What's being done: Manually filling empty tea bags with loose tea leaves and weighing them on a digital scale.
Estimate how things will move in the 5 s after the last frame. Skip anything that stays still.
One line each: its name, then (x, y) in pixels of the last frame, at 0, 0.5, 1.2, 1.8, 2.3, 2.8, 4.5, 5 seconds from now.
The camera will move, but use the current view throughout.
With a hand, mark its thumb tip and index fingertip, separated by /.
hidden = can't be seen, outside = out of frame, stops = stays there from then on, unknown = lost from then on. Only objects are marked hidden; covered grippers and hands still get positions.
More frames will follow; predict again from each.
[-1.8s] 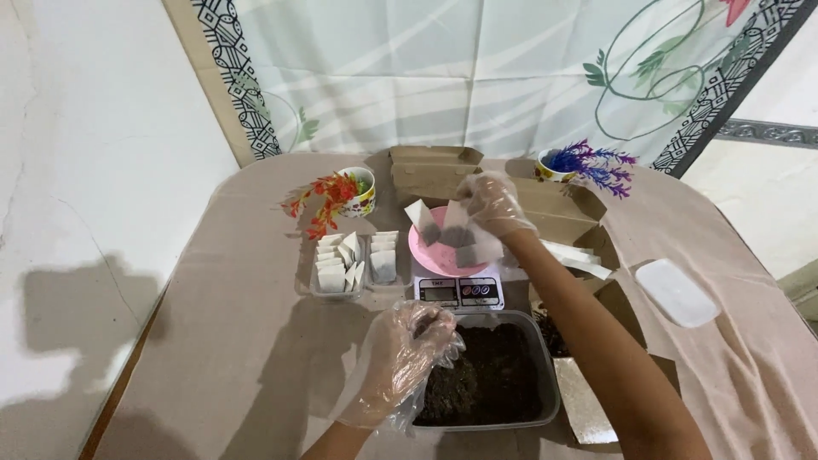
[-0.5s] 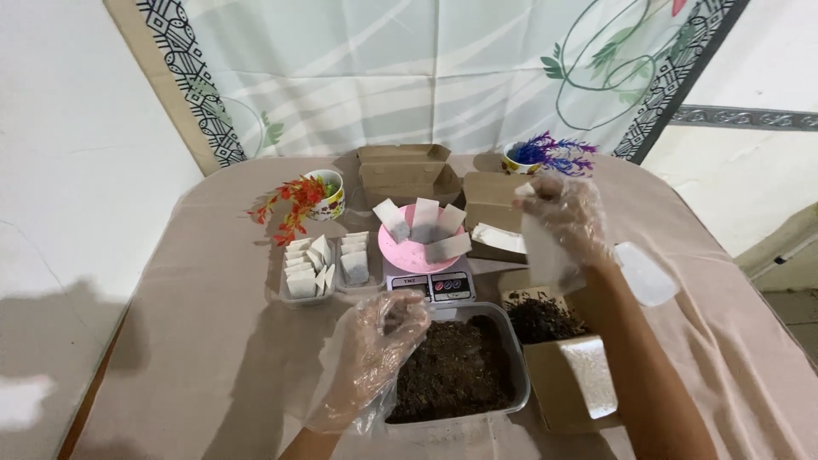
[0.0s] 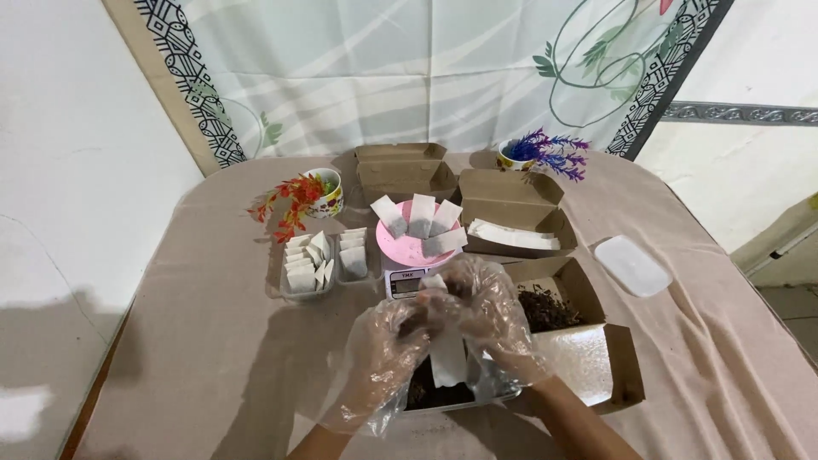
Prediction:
white paper tea bag: (442, 330) (430, 313) (434, 293) (406, 304) (425, 313) (429, 314) (427, 306) (434, 332)
left hand: (434, 325)/(438, 310) (424, 311)/(414, 333) (376, 292)/(405, 299) (411, 302)/(415, 290) (403, 308)/(411, 299) (400, 315)/(409, 302) (424, 317)/(423, 307) (435, 327)/(430, 325)
right hand: (473, 306)/(464, 281) (432, 303)/(442, 305) (485, 289)/(471, 287) (422, 347)/(408, 329) (427, 315)/(438, 310) (432, 309)/(443, 312) (438, 317)/(430, 305) (434, 308)/(432, 302)

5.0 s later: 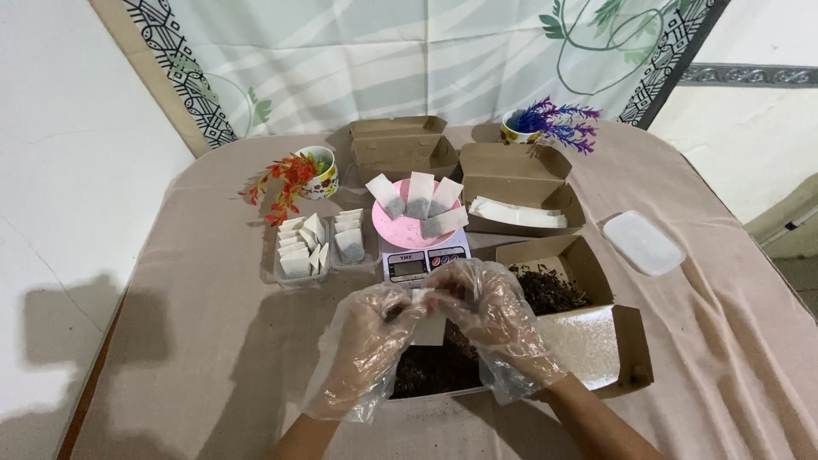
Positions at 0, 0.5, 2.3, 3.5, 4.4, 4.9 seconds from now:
white paper tea bag: (427, 317) (433, 290) (424, 293) (425, 288) (428, 287) (407, 277)
left hand: (427, 312)/(423, 309) (410, 287)/(391, 276) (419, 294)/(421, 301) (432, 300)/(443, 301) (400, 302)/(406, 295) (393, 273)/(403, 275)
right hand: (426, 292)/(424, 286) (454, 272)/(447, 274) (459, 287)/(429, 294) (455, 299)/(455, 295) (443, 301)/(447, 275) (467, 332)/(449, 325)

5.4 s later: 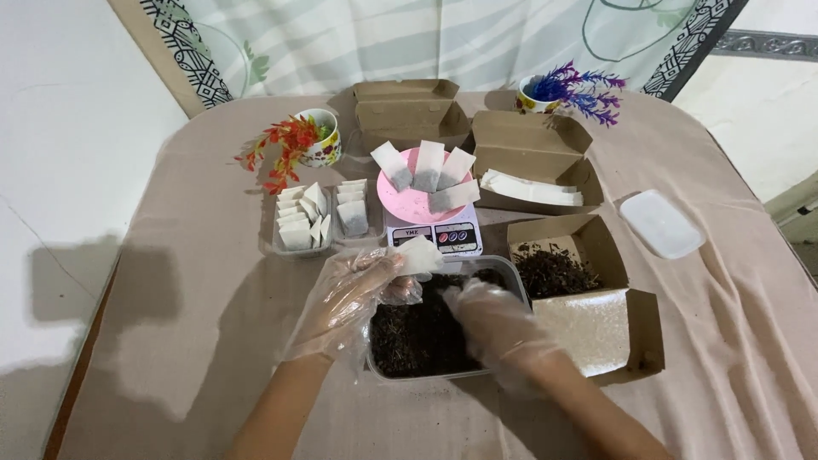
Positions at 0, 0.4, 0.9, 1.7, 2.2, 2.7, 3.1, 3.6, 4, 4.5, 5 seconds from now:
white paper tea bag: (417, 257) (419, 260) (418, 258) (427, 269) (444, 283) (445, 287) (446, 286) (422, 269) (426, 271) (442, 284) (444, 286)
left hand: (407, 277)/(409, 253) (402, 278)/(408, 256) (401, 266)/(411, 255) (389, 284)/(399, 247) (380, 336)/(386, 278) (431, 283)/(439, 285) (435, 286)/(417, 307) (412, 272)/(417, 273) (410, 269)/(413, 272) (423, 269)/(426, 291) (432, 270)/(435, 273)
right hand: (470, 333)/(455, 314) (450, 348)/(439, 315) (493, 339)/(467, 298) (474, 322)/(460, 306) (490, 274)/(466, 281) (480, 282)/(471, 287) (502, 274)/(479, 288) (460, 316)/(450, 295) (465, 337)/(459, 311) (467, 290)/(458, 291) (474, 284)/(466, 281)

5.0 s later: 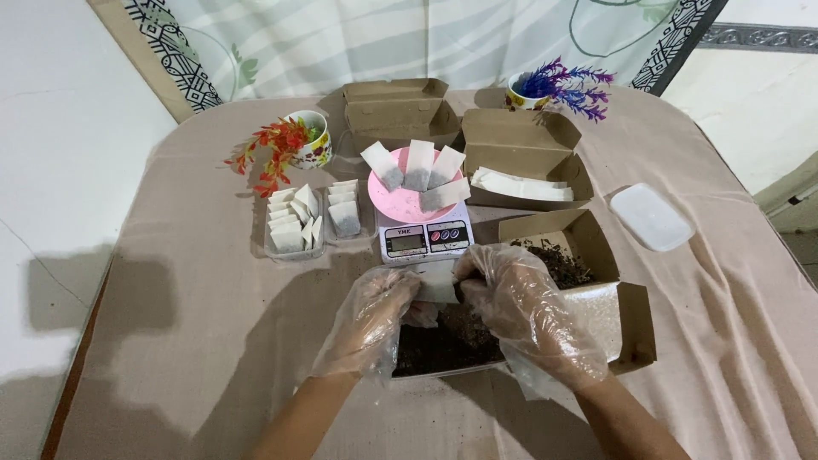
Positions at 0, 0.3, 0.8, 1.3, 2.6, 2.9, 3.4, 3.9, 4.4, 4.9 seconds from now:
white paper tea bag: (435, 282) (432, 281) (421, 271) (423, 271) (441, 280) (454, 274) (447, 272) (418, 264) (426, 265) (426, 270)
left hand: (422, 267)/(426, 270) (420, 266)/(422, 264) (411, 268)/(409, 272) (408, 260)/(409, 272) (425, 276)/(426, 278) (429, 289)/(434, 280) (471, 295)/(463, 287) (417, 281)/(421, 274) (423, 283)/(427, 274) (440, 300)/(444, 280)
right hand: (465, 280)/(456, 278) (482, 296)/(473, 278) (468, 342)/(462, 319) (464, 312)/(452, 308) (448, 297)/(442, 276) (466, 272)/(466, 268) (440, 292)/(446, 287) (437, 290)/(435, 288) (447, 297)/(446, 296) (455, 294)/(446, 273)

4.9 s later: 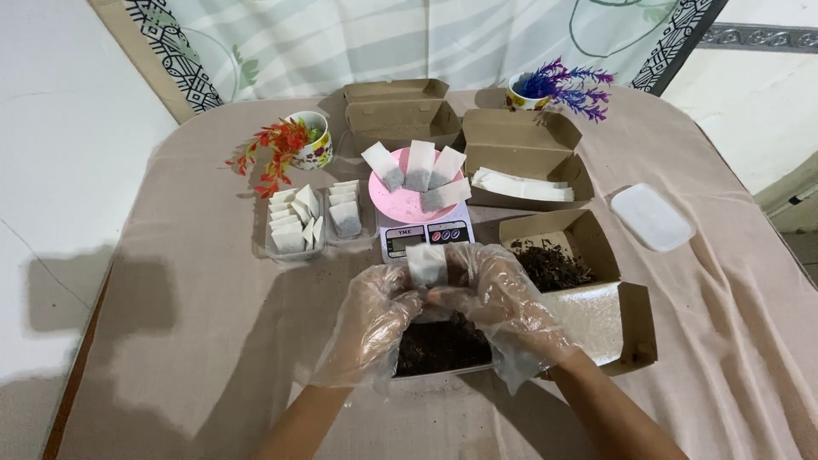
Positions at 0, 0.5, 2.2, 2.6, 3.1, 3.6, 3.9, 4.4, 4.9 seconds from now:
white paper tea bag: (427, 270) (426, 273) (423, 258) (427, 261) (428, 261) (415, 266) (434, 249) (426, 249) (434, 264)
left hand: (441, 299)/(445, 279) (434, 276)/(433, 276) (414, 271)/(397, 280) (421, 277)/(407, 289) (421, 278)/(409, 289) (421, 267)/(408, 269) (434, 276)/(417, 238) (413, 269)/(415, 267) (428, 296)/(435, 283)
right hand: (456, 293)/(447, 272) (436, 295)/(440, 289) (437, 260)/(440, 253) (445, 261)/(442, 249) (451, 260)/(445, 249) (424, 276)/(428, 250) (453, 263)/(437, 262) (426, 273)/(430, 254) (432, 264)/(441, 260)

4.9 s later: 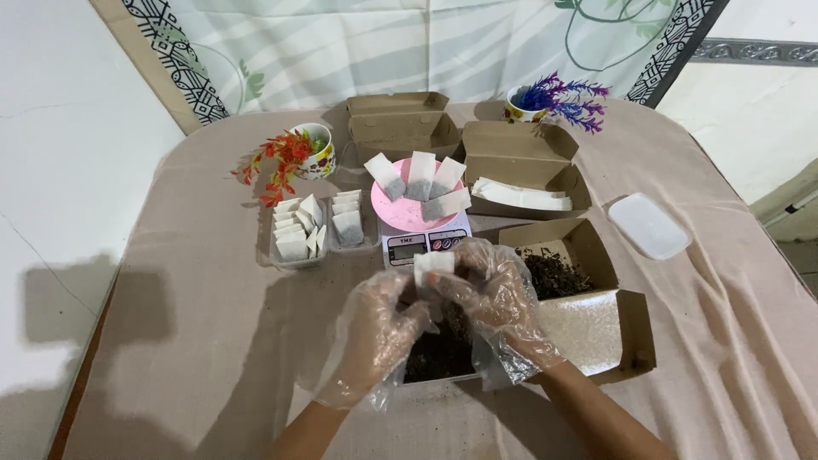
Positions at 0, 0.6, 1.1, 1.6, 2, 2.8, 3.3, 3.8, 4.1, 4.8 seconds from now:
white paper tea bag: (433, 271) (422, 269) (468, 287) (433, 295) (433, 285) (411, 186) (410, 194) stops
filled white tea bag: (385, 176) (385, 176) (385, 176) (385, 176) (385, 176) (385, 176) (385, 176) (378, 166) (394, 189) (399, 261)
left hand: (428, 303)/(435, 290) (450, 274)/(441, 285) (418, 273)/(418, 260) (459, 319)/(451, 299) (436, 309)/(443, 308) (421, 294)/(421, 323) (418, 287)/(419, 308) (411, 291)/(415, 291) (398, 266)/(379, 235) (403, 275)/(399, 263)
right hand: (431, 271)/(441, 267) (481, 232)/(504, 216) (463, 273)/(466, 261) (426, 292)/(426, 285) (466, 279)/(455, 266) (420, 168)/(416, 178) (391, 154)/(380, 149) (383, 146)/(380, 152) (400, 169)/(401, 181) (400, 256)/(424, 259)

